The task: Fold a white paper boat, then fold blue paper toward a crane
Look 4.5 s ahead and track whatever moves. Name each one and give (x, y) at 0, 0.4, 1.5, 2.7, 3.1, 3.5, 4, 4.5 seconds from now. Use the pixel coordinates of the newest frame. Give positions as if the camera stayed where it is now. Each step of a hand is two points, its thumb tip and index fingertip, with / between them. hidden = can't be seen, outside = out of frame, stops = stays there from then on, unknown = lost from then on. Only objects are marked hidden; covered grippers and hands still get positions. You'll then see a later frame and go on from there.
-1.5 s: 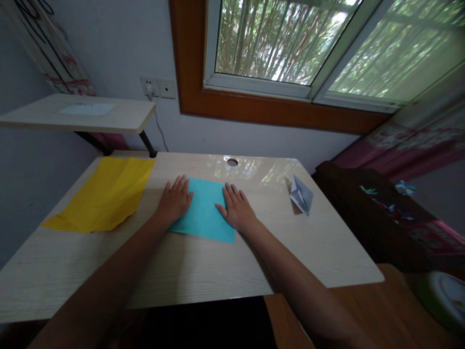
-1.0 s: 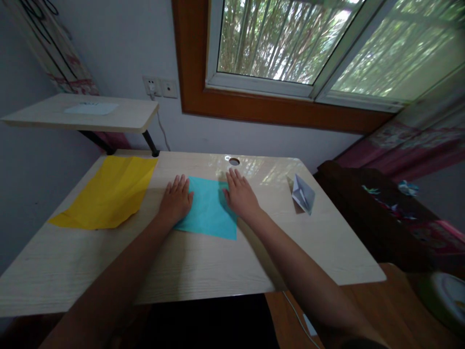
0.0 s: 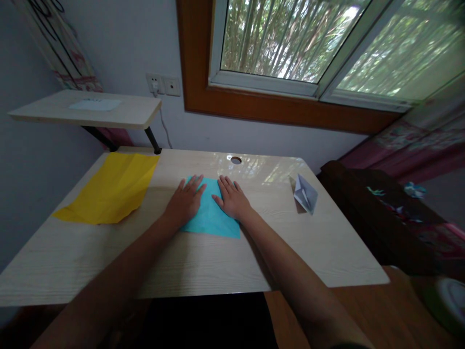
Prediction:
blue paper sheet: (209, 207) (210, 209) (208, 207) (210, 206) (210, 206) (202, 197) stops
left hand: (201, 198)/(207, 187) (212, 199)/(213, 186) (201, 195)/(198, 181) (213, 205)/(212, 190) unknown
right hand: (214, 197)/(219, 181) (216, 197)/(217, 182) (212, 198)/(209, 183) (217, 196)/(220, 181) (226, 190)/(229, 178) (207, 204)/(208, 187) (219, 198)/(223, 182) (216, 198)/(216, 183)

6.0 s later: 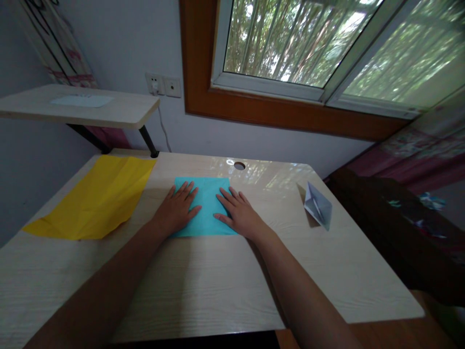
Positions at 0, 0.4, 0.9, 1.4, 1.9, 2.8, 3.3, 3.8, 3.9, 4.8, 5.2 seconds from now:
left hand: (199, 207)/(198, 190) (199, 207)/(198, 190) (199, 207)/(198, 190) (210, 216)/(212, 199) (215, 224)/(218, 203) (197, 204)/(200, 190) (216, 220)/(222, 206) (209, 217)/(209, 197) (202, 210)/(200, 191) (199, 205)/(195, 189) (196, 202)/(192, 187)
right hand: (216, 218)/(216, 196) (225, 206)/(225, 192) (216, 217)/(213, 196) (220, 212)/(219, 194) (227, 204)/(221, 191) (223, 212)/(227, 193) (223, 211)/(226, 193) (223, 212)/(227, 193) (224, 212)/(228, 192) (216, 214)/(219, 194) (228, 204)/(231, 189)

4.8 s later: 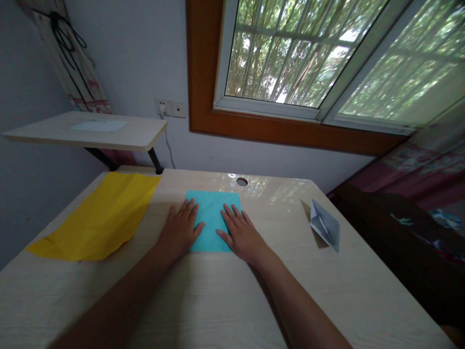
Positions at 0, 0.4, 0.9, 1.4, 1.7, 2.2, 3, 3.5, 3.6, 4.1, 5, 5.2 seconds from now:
blue paper sheet: (214, 221) (214, 221) (218, 236) (210, 244) (211, 244) (210, 242) (210, 242) (210, 242) (210, 241) (211, 240) (222, 217) (220, 214)
left hand: (202, 223)/(198, 206) (199, 220)/(195, 204) (208, 230)/(200, 219) (207, 229)/(207, 212) (208, 230)/(208, 211) (205, 228)/(209, 212) (184, 210)/(183, 197) (183, 209)/(183, 198) (183, 209)/(183, 197) (182, 210)/(183, 197) (192, 205)/(184, 189) (197, 209)/(185, 188)
right hand: (219, 233)/(221, 212) (232, 222)/(234, 207) (221, 228)/(222, 210) (215, 233)/(217, 212) (231, 218)/(234, 202) (217, 228)/(217, 210) (243, 211)/(240, 204) (238, 214)/(241, 199) (237, 215)/(241, 199) (237, 215)/(238, 200) (243, 209)/(254, 191) (243, 209)/(253, 191)

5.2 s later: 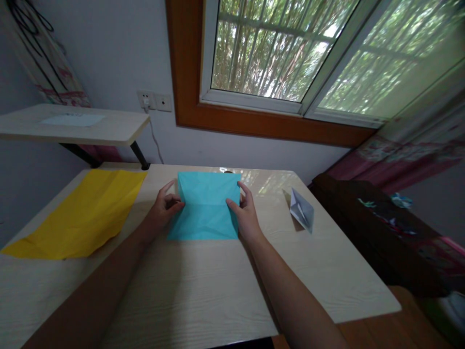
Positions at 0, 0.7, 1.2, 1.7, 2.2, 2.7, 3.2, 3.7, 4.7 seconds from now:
blue paper sheet: (207, 206) (200, 201) (201, 201) (204, 212) (204, 211) (204, 200) (195, 222) (203, 220) (198, 220)
left hand: (184, 202)/(173, 183) (176, 197)/(174, 186) (175, 197)/(175, 195) (173, 197)/(172, 198) (177, 196)/(171, 185) (182, 200)/(168, 181) (178, 196)/(166, 180) (189, 205)/(188, 195) (189, 205)/(189, 193)
right hand: (228, 200)/(238, 183) (220, 208)/(225, 189) (230, 199)/(229, 198) (235, 197)/(234, 199) (234, 196)/(234, 194) (236, 197)/(236, 192) (217, 211)/(212, 206) (212, 211)/(218, 219) (210, 215)/(214, 221)

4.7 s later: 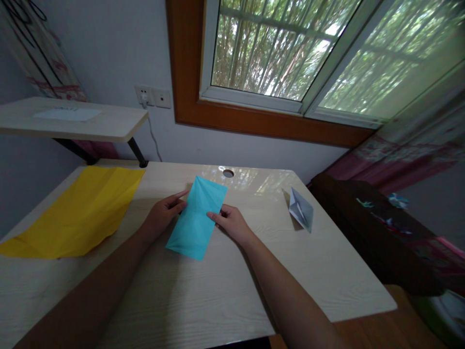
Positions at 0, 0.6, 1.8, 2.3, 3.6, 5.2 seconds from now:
blue paper sheet: (197, 218) (200, 221) (206, 224) (202, 219) (198, 218) (204, 218)
left hand: (187, 203)/(188, 191) (191, 208)/(192, 207) (193, 212)/(189, 218) (191, 208)/(186, 213) (188, 203)/(189, 192) (191, 209)/(192, 195)
right hand: (209, 214)/(213, 220) (209, 216)/(208, 218) (207, 215)/(206, 214) (209, 211)/(208, 215) (209, 213)/(211, 220) (212, 211)/(211, 214)

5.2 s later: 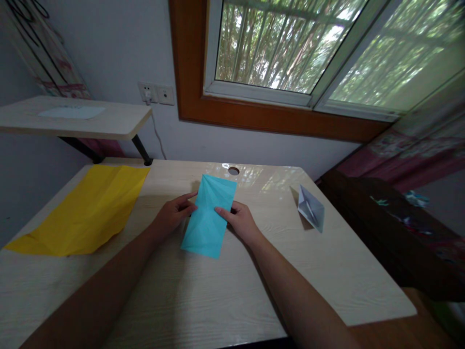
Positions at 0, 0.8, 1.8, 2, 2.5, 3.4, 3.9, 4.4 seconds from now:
blue paper sheet: (209, 216) (212, 227) (210, 244) (210, 242) (213, 241) (218, 240) stops
left hand: (197, 208)/(197, 193) (199, 219)/(202, 214) (196, 204)/(193, 207) (194, 201)/(193, 206) (194, 201)/(195, 199) stops
right hand: (218, 209)/(217, 212) (225, 202)/(221, 204) (214, 214)/(217, 221) (215, 212)/(217, 218) (216, 211)/(216, 216) (218, 207)/(220, 215) stops

